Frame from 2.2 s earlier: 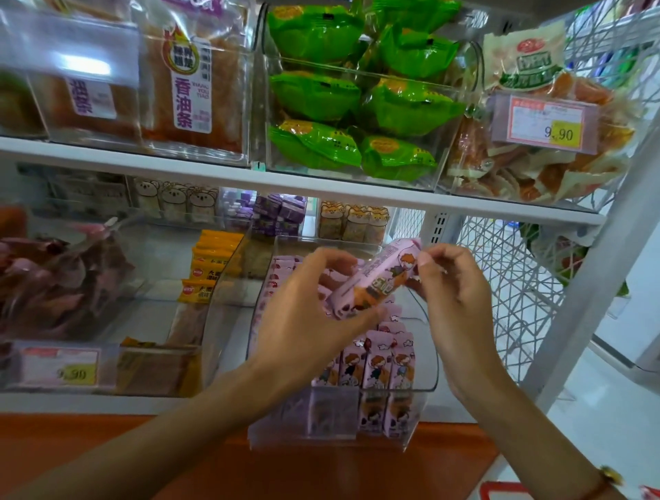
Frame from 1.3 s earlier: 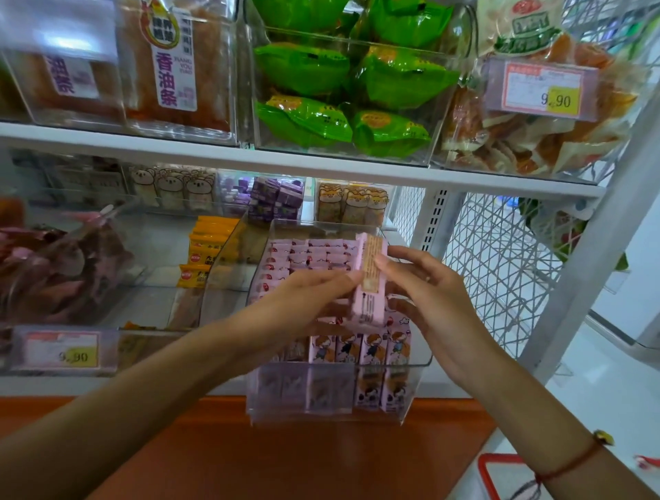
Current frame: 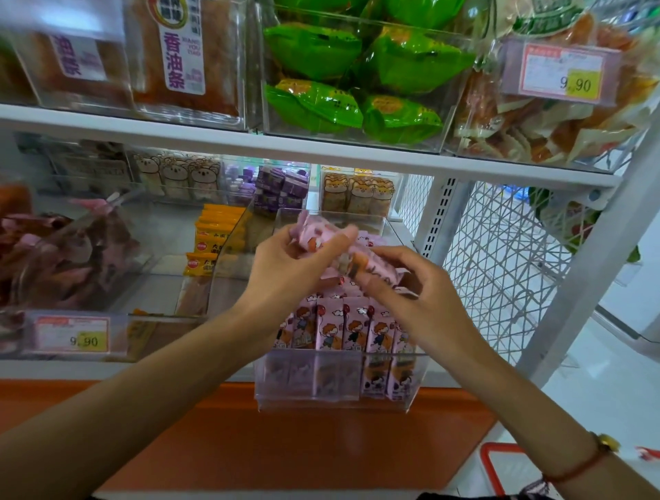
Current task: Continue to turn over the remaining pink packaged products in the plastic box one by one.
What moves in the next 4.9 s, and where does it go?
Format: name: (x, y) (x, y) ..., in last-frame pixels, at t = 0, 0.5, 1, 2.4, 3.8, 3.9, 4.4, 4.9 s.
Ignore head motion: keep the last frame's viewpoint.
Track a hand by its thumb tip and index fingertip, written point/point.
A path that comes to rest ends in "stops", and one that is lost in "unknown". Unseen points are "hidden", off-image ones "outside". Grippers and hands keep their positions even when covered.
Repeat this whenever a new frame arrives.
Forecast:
pink cartoon snack packet: (348, 250) (356, 261) (377, 298) hidden hidden hidden hidden hidden
pink cartoon snack packet: (378, 350) (378, 350) (378, 350) (368, 258) (338, 241) (342, 243) (362, 263) (377, 316)
left hand: (350, 235)/(339, 230) (357, 260)/(350, 234) (380, 303)/(386, 288) (369, 283)/(367, 247) (345, 249)/(336, 238) (350, 248)/(335, 234) (347, 255)/(343, 244) (379, 303)/(398, 275)
right hand: (358, 276)/(362, 247) (380, 295)/(377, 277) (377, 306)/(376, 297) (356, 271)/(380, 229) (346, 299)/(365, 231) (358, 281)/(366, 244) (380, 273)/(374, 258) (424, 300)/(421, 270)

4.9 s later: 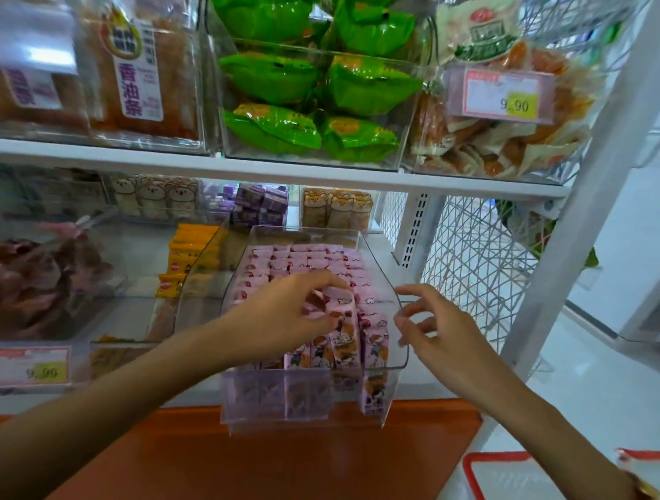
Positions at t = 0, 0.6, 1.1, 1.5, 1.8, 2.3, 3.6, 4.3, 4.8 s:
pink cartoon snack packet: (343, 332) (350, 359) stops
pink cartoon snack packet: hidden hidden (350, 256) (350, 229) (324, 240) (326, 257) (305, 251) (327, 272) (329, 225)
left hand: (345, 318)/(363, 289) (359, 283)/(362, 271) (348, 247)/(350, 243) (350, 207)/(348, 213) (289, 203)/(294, 209) (309, 284)/(300, 248) (317, 279)/(307, 241) (314, 274)/(312, 273) (335, 226)/(321, 220)
right hand: (391, 313)/(389, 284) (394, 311)/(389, 288) (384, 289)/(387, 283) (387, 283)/(385, 277) (358, 252)/(362, 233) (311, 269)/(308, 264) (305, 287)/(325, 219) (364, 258)/(353, 253) (385, 284)/(381, 270)

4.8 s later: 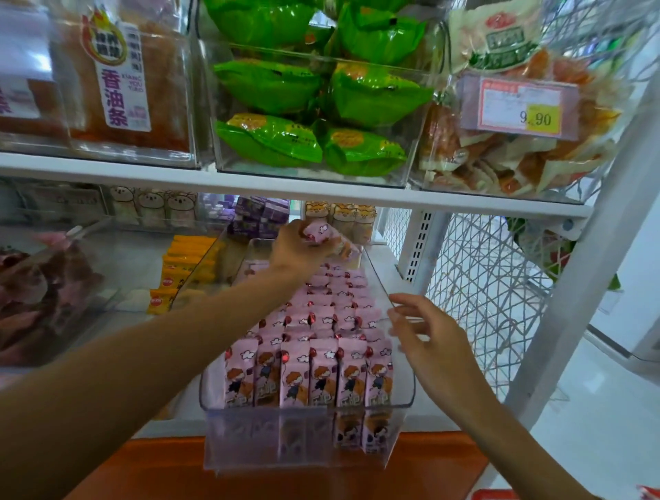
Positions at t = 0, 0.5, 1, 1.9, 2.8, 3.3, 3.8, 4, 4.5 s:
pink cartoon snack packet: (330, 239) (346, 245) (352, 259) hidden hidden hidden hidden hidden hidden
pink cartoon snack packet: hidden hidden hidden (339, 241) (328, 275) (340, 303) (295, 263) (295, 259) (324, 287)
left hand: (337, 241)/(323, 234) (357, 255)/(348, 226) (356, 268)/(348, 248) (329, 217)/(329, 219) (323, 306)/(315, 264) (334, 304)/(353, 296) (313, 288)/(298, 250) (311, 278)/(295, 256) (315, 277)/(314, 269)
right hand: (389, 307)/(385, 291) (390, 308)/(385, 294) (390, 306)/(383, 293) (388, 296)/(383, 278) (322, 285)/(316, 263) (332, 279)/(342, 282) (291, 326)/(321, 245) (303, 304)/(330, 264) (348, 297)/(350, 260)

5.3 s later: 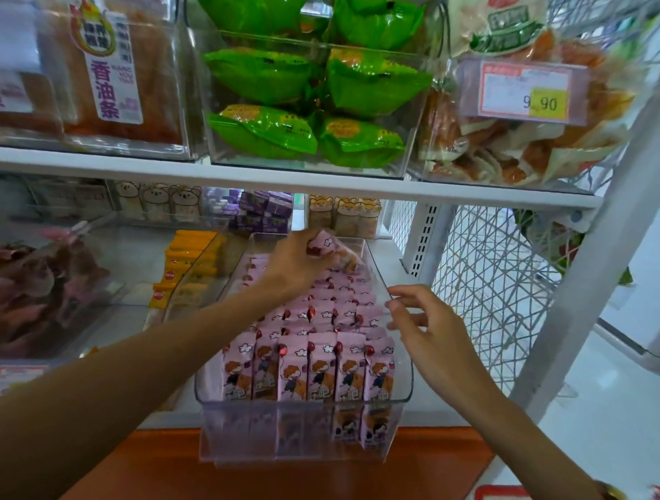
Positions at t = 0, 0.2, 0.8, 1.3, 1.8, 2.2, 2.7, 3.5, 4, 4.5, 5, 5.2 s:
pink cartoon snack packet: (340, 255) (343, 253) (355, 267) hidden hidden hidden hidden hidden hidden hidden hidden hidden
pink cartoon snack packet: hidden hidden hidden (340, 245) (325, 279) (332, 265) (329, 282) (311, 297) (313, 263) (320, 253) (343, 253) (357, 251)
left hand: (338, 254)/(335, 243) (348, 257)/(350, 231) (359, 260)/(357, 259) (335, 216)/(336, 219) (302, 264)/(298, 231) (319, 298)/(312, 259) (325, 300)/(325, 277) (309, 313)/(309, 276) (303, 277)/(282, 217) (303, 247)/(299, 236) (346, 247)/(343, 229) (366, 246)/(366, 226)
right hand: (388, 298)/(383, 288) (387, 300)/(383, 289) (387, 313)/(377, 288) (399, 292)/(391, 281) (327, 270)/(323, 254) (332, 265)/(336, 244) (331, 271)/(342, 249) (307, 331)/(310, 277) (332, 287)/(329, 264) (365, 269)/(379, 246) (384, 311)/(381, 286) (384, 317)/(382, 285)

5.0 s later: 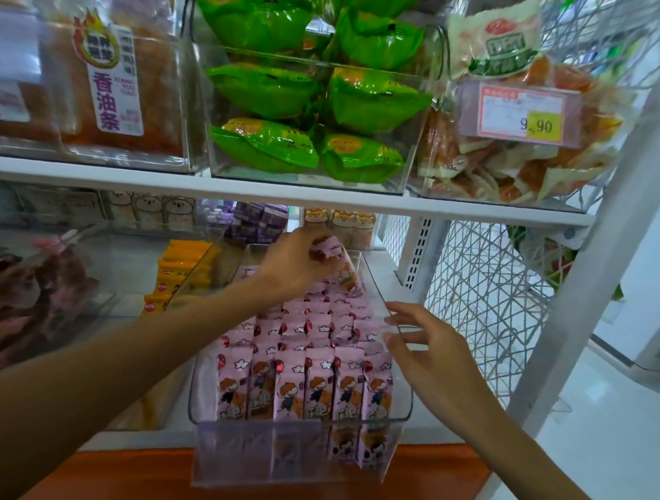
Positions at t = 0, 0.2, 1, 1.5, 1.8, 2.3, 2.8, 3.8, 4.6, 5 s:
pink cartoon snack packet: (340, 266) (354, 264) hidden hidden hidden hidden hidden hidden hidden hidden
pink cartoon snack packet: hidden hidden hidden (341, 279) (314, 297) (327, 287) (319, 286) (301, 280) (342, 284) (337, 287)
left hand: (344, 260)/(340, 242) (363, 260)/(363, 239) (364, 293)/(362, 289) (325, 247)/(323, 246) (311, 270)/(314, 263) (334, 313)/(323, 274) (327, 301)/(332, 259) (306, 286)/(297, 263) (317, 287)/(307, 269) (337, 286)/(323, 263)
right hand: (382, 326)/(380, 300) (382, 332)/(381, 299) (396, 329)/(394, 325) (361, 299)/(374, 250) (293, 317)/(301, 275) (325, 283)/(326, 274) (320, 294)/(329, 256) (295, 340)/(329, 255) (381, 291)/(376, 258) (384, 325)/(382, 300)

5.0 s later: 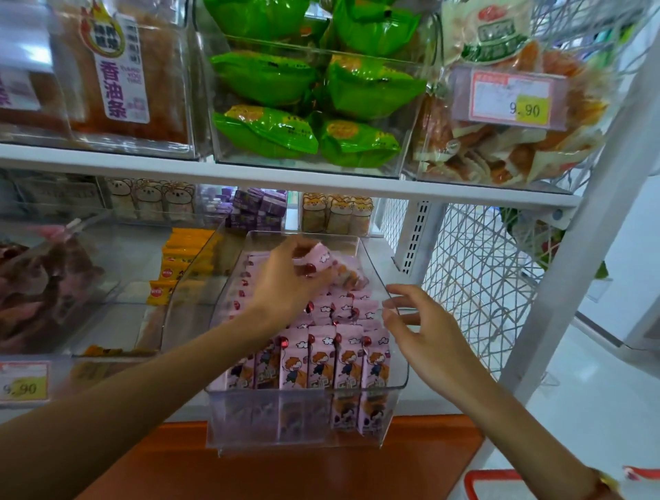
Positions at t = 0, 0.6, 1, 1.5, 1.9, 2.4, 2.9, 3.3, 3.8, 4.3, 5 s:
pink cartoon snack packet: (336, 269) (355, 279) hidden hidden hidden hidden hidden hidden hidden hidden hidden
pink cartoon snack packet: hidden hidden (357, 293) (328, 265) (317, 262) (309, 277) (326, 290) (319, 272) (303, 264) (317, 270) (329, 258)
left hand: (337, 268)/(322, 247) (365, 283)/(355, 271) (364, 293)/(360, 287) (311, 228)/(316, 227) (304, 287)/(293, 247) (315, 300)/(314, 245) (321, 279)/(341, 295) (324, 291)/(322, 239) (308, 268)/(295, 249) (297, 261)/(296, 242) (321, 257)/(309, 235)
right hand: (381, 304)/(379, 280) (385, 317)/(383, 294) (383, 316)/(383, 293) (341, 284)/(357, 230) (318, 274)/(315, 254) (315, 272)/(313, 253) (331, 266)/(328, 255) (325, 281)/(328, 241) (294, 305)/(309, 246) (331, 294)/(325, 265) (385, 297)/(386, 272)

